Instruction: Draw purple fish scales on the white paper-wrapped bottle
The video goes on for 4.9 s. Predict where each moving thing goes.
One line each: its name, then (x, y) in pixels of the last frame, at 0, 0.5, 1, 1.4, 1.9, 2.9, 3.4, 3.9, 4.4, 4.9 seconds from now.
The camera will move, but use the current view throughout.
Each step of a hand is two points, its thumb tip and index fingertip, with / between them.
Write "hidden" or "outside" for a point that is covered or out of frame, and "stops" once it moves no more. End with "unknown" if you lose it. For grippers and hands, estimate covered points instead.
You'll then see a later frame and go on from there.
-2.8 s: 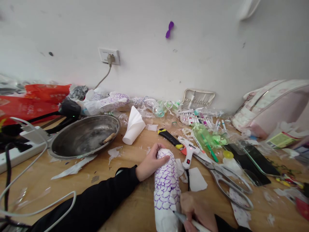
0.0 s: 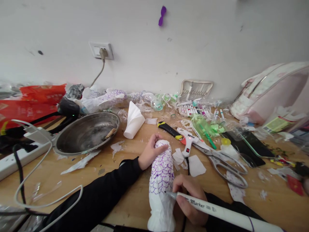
white marker with purple end: (224, 213) (227, 208) (225, 199) (228, 203) (228, 208) (229, 195) (226, 188) (226, 201) (227, 197) (227, 190)
right hand: (177, 194)/(176, 197) (180, 190)/(180, 195) (180, 183)/(179, 190) (183, 186)/(181, 192) (180, 190)/(178, 194) (183, 185)/(184, 192) (184, 181)/(184, 190) (181, 188)/(180, 196) (183, 186)/(182, 196) (184, 182)/(184, 193)

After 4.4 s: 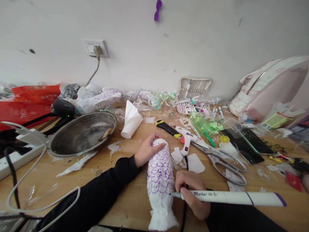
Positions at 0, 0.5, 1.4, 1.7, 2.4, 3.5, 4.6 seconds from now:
white marker with purple end: (226, 197) (226, 189) (237, 199) (234, 201) (230, 208) (227, 188) (235, 206)
right hand: (181, 187)/(181, 196) (182, 182)/(183, 193) (192, 183)/(187, 191) (187, 190)/(183, 195) (182, 191)/(180, 197) (183, 180)/(183, 188) (184, 188)/(184, 194)

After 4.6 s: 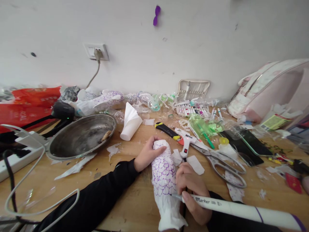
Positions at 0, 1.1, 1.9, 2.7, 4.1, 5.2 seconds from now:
white paper-wrapped bottle with purple scales: (165, 184) (165, 185) (163, 185) (163, 185) (157, 185) (157, 185)
white marker with purple end: (233, 208) (230, 187) (233, 208) (229, 194) (225, 219) (227, 201)
right hand: (183, 190)/(183, 197) (189, 176)/(187, 186) (183, 193)/(182, 201) (184, 184)/(185, 195) (176, 206)/(174, 201) (180, 188)/(178, 194)

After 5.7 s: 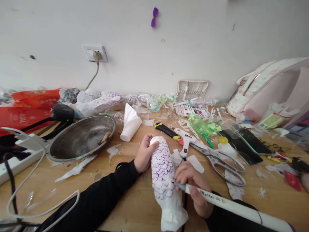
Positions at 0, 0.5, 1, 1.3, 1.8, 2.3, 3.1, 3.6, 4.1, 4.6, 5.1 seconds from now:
white paper-wrapped bottle with purple scales: (165, 181) (162, 180) (162, 180) (162, 179) (163, 179) (163, 180) (162, 185) (162, 185) (162, 185) (161, 185) (159, 185)
white marker with purple end: (231, 206) (227, 212) (225, 213) (227, 210) (228, 201) (225, 190) (226, 205) (225, 201) (225, 192) (229, 192) (225, 207)
right hand: (190, 187)/(182, 187) (180, 199)/(174, 197) (177, 192)/(175, 195) (178, 191)/(176, 196) (180, 185)/(180, 194) (181, 177)/(181, 187) (179, 193)/(177, 198) (178, 190)/(180, 199) (181, 184)/(182, 193) (184, 181)/(184, 191) (177, 196)/(175, 197)

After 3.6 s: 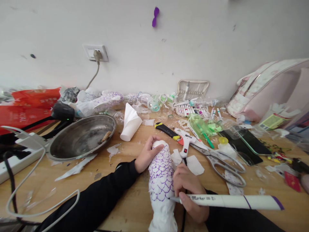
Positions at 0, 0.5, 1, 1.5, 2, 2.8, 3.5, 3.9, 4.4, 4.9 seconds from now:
white marker with purple end: (225, 201) (225, 192) (229, 193) (225, 208) (224, 209) (224, 201) (230, 202) (226, 204) (222, 211) (223, 209)
right hand: (178, 190)/(180, 199) (181, 184)/(182, 193) (184, 181)/(183, 192) (177, 196)/(175, 197) (173, 195)/(175, 199) (178, 192)/(177, 198) (185, 187)/(181, 191) (180, 193)/(177, 195) (174, 195)/(174, 198) (174, 189)/(174, 193)

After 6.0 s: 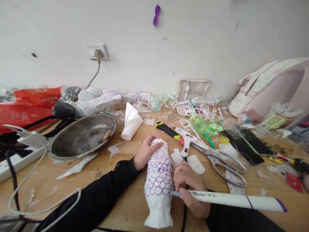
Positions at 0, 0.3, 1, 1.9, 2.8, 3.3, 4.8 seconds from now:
white marker with purple end: (227, 200) (226, 196) (234, 206) (231, 205) (234, 200) (228, 205) (227, 196)
left hand: (163, 143)/(159, 139) (163, 143)/(159, 140) (162, 140)/(159, 138) (166, 144)/(160, 140) (161, 145)/(159, 139) (165, 144)/(158, 139) (167, 147)/(162, 142)
right hand: (179, 188)/(179, 194) (180, 184)/(180, 192) (185, 189)/(182, 194) (182, 193)/(181, 197) (185, 183)/(184, 189) (184, 194)/(179, 194) (180, 185)/(179, 195)

